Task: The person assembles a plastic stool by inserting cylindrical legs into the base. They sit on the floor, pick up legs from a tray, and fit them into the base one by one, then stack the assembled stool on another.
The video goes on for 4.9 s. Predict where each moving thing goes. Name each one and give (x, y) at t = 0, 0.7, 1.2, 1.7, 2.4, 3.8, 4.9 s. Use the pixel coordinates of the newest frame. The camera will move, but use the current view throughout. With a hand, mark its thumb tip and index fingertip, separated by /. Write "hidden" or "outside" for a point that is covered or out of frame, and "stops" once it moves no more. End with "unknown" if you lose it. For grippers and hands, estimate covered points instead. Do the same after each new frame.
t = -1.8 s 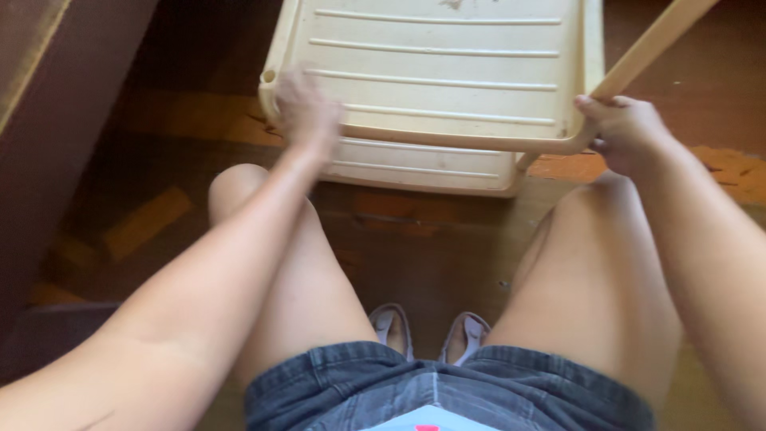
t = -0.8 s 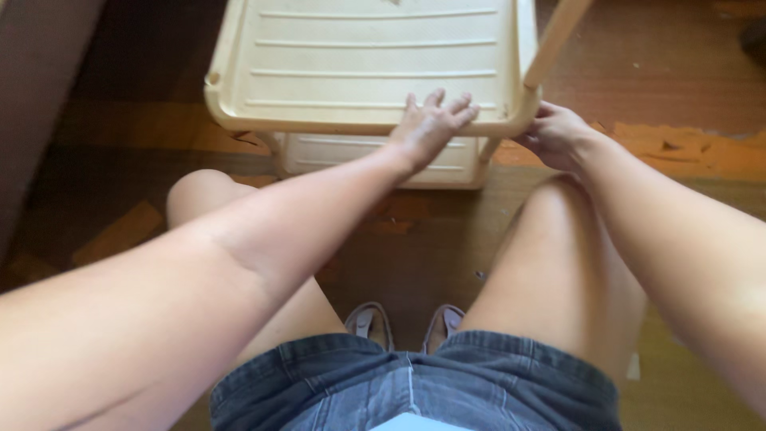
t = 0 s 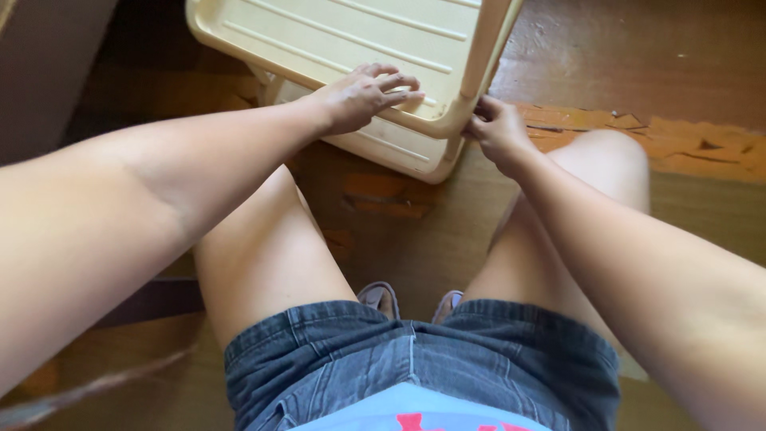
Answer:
cream plastic tiered rack: (359, 54) (357, 53) (354, 38) (400, 37) (417, 45) (362, 56) (365, 53)
left hand: (370, 105)/(421, 92) (447, 128)/(434, 88) (443, 150)/(434, 93) (405, 92)/(413, 83) (398, 108)/(387, 105) (361, 120)/(377, 96) (381, 129)/(394, 102)
right hand: (462, 112)/(456, 102) (435, 140)/(432, 131) (482, 69)/(468, 81) (462, 66)/(465, 70) (491, 95)/(493, 85) (415, 145)/(404, 125) (415, 101)/(411, 113)

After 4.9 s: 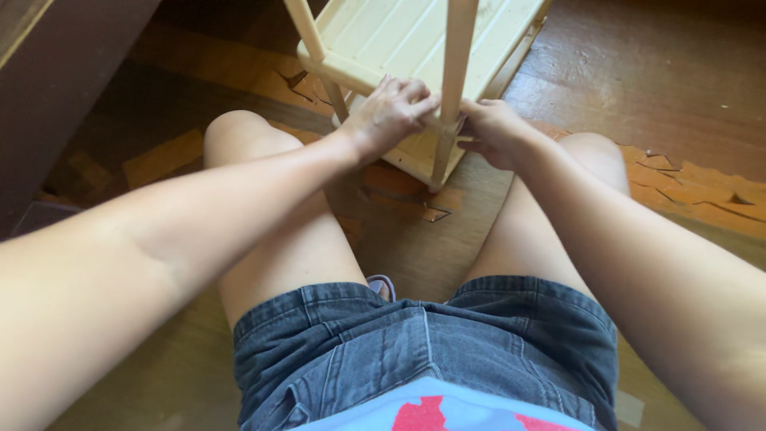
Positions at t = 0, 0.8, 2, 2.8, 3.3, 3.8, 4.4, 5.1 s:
cream plastic tiered rack: (419, 48) (417, 54) (419, 53) (430, 44) (425, 33) (425, 17) outside (431, 9)
left hand: (422, 123)/(440, 98) (441, 155)/(423, 139) (450, 102)/(462, 127) (456, 117)/(463, 145) (443, 106)/(422, 90) (489, 96)/(483, 104) (490, 103)/(485, 111) (486, 86)/(476, 85)
right hand: (458, 102)/(452, 113) (454, 106)/(448, 117) (475, 103)/(459, 127) (486, 122)/(458, 137) (501, 82)/(494, 54) (452, 7)/(460, 35) (465, 14)/(469, 44) (504, 61)/(504, 73)

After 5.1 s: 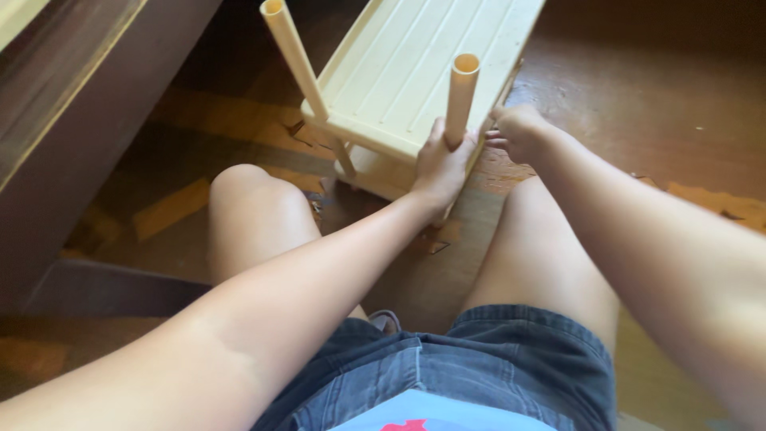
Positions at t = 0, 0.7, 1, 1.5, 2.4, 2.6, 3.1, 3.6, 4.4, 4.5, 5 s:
cream plastic tiered rack: (419, 66) (483, 87) (464, 89) (443, 86) (406, 87) (412, 89) (411, 83) (411, 88) (431, 90) (422, 88) (430, 85)
left hand: (471, 135)/(462, 133) (375, 121)/(373, 110) (316, 91)/(309, 82) (376, 111)/(359, 113) (485, 144)/(472, 136) (486, 145)/(479, 136) (483, 155)/(477, 147) (484, 194)/(483, 147) (339, 127)/(366, 112) (354, 145)/(366, 116) (451, 157)/(446, 145)
right hand: (489, 106)/(490, 115) (442, 124)/(436, 128) (446, 127)/(438, 138) (557, 128)/(546, 131) (461, 195)/(463, 188) (476, 187)/(466, 177) (491, 152)/(481, 154) (501, 120)/(501, 121) (441, 178)/(435, 170) (460, 178)/(453, 170) (491, 156)/(483, 167)

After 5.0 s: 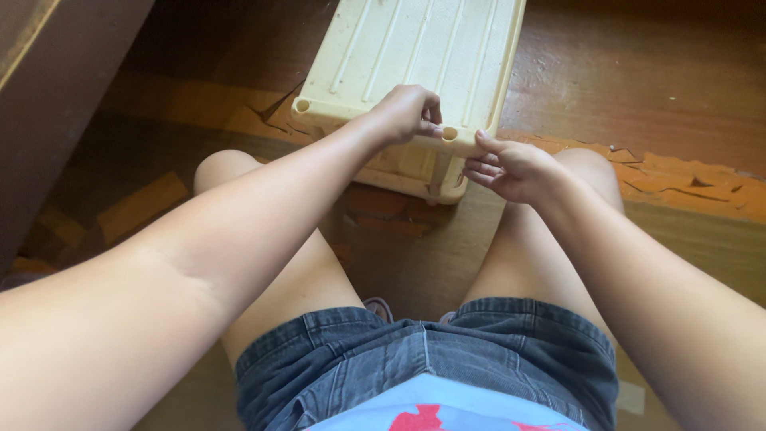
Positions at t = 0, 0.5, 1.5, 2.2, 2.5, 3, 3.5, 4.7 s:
cream plastic tiered rack: (413, 60) (414, 62) (424, 49) (431, 47) (452, 50) (472, 73) (519, 105) (519, 105)
left hand: (437, 136)/(432, 124) (437, 143)/(429, 130) (440, 144)/(436, 134) (328, 95)/(319, 99) (355, 92)/(345, 95) (371, 51)/(356, 36) outside unknown
right hand: (478, 134)/(470, 146) (481, 142)/(469, 150) (448, 140)/(452, 117) (463, 152)/(477, 131) (485, 151)/(498, 134) (442, 82)/(438, 64) unknown

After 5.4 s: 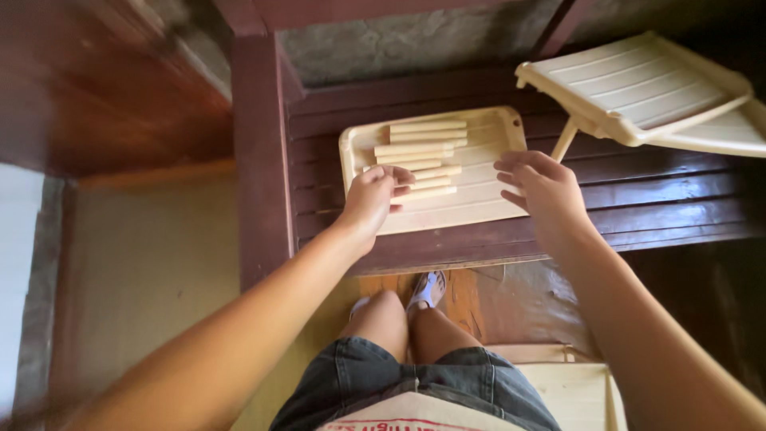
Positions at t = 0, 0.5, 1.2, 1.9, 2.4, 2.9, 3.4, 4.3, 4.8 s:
cream plastic tube leg: (431, 174) (431, 174) (374, 127) (411, 124) (646, 181) (758, 326) outside outside outside
cream plastic tube leg: (425, 194) (425, 194) (393, 186) (427, 185) (603, 226) outside outside outside outside
left hand: (389, 181)/(406, 180) (364, 190)/(368, 197) (363, 186)/(364, 189) (398, 191)/(401, 194) (475, 195)/(489, 195) (510, 247)/(516, 251) (635, 410)/(629, 396) outside outside
right hand: (518, 171)/(504, 157) (438, 192)/(437, 189) (419, 182)/(421, 180) (467, 169)/(464, 170) (744, 170)/(726, 164) outside outside outside outside

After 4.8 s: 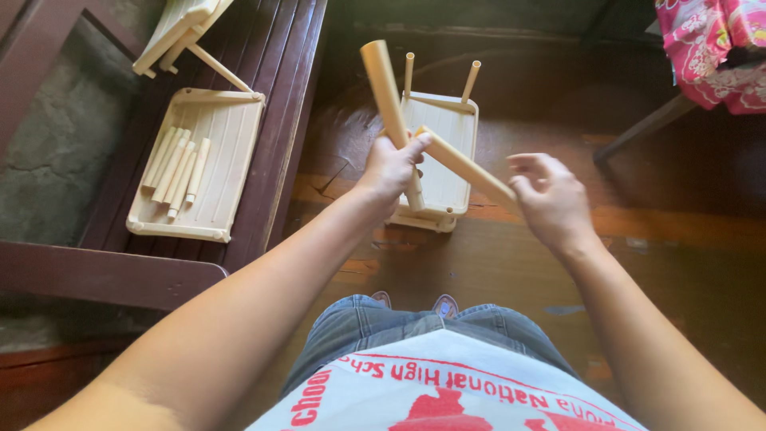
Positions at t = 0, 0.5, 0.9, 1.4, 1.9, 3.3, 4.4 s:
cream plastic tube leg: (393, 123) (422, 142) (402, 153) (382, 162) (366, 181) (372, 192) (375, 199)
cream plastic tube leg: (473, 172) (488, 204) (513, 193) (482, 177) (458, 196) (444, 212) (453, 207)
left hand: (428, 135)/(417, 139) (451, 164)/(441, 167) (417, 152)/(417, 163) (400, 164)/(397, 163) (381, 185)/(377, 182) (378, 196)/(373, 194) (384, 211)/(380, 210)
right hand: (514, 174)/(514, 161) (470, 198)/(480, 178) (511, 186)/(514, 177) (482, 175)/(486, 166) (461, 192)/(466, 192) (443, 205)/(450, 206) (445, 206)/(448, 205)

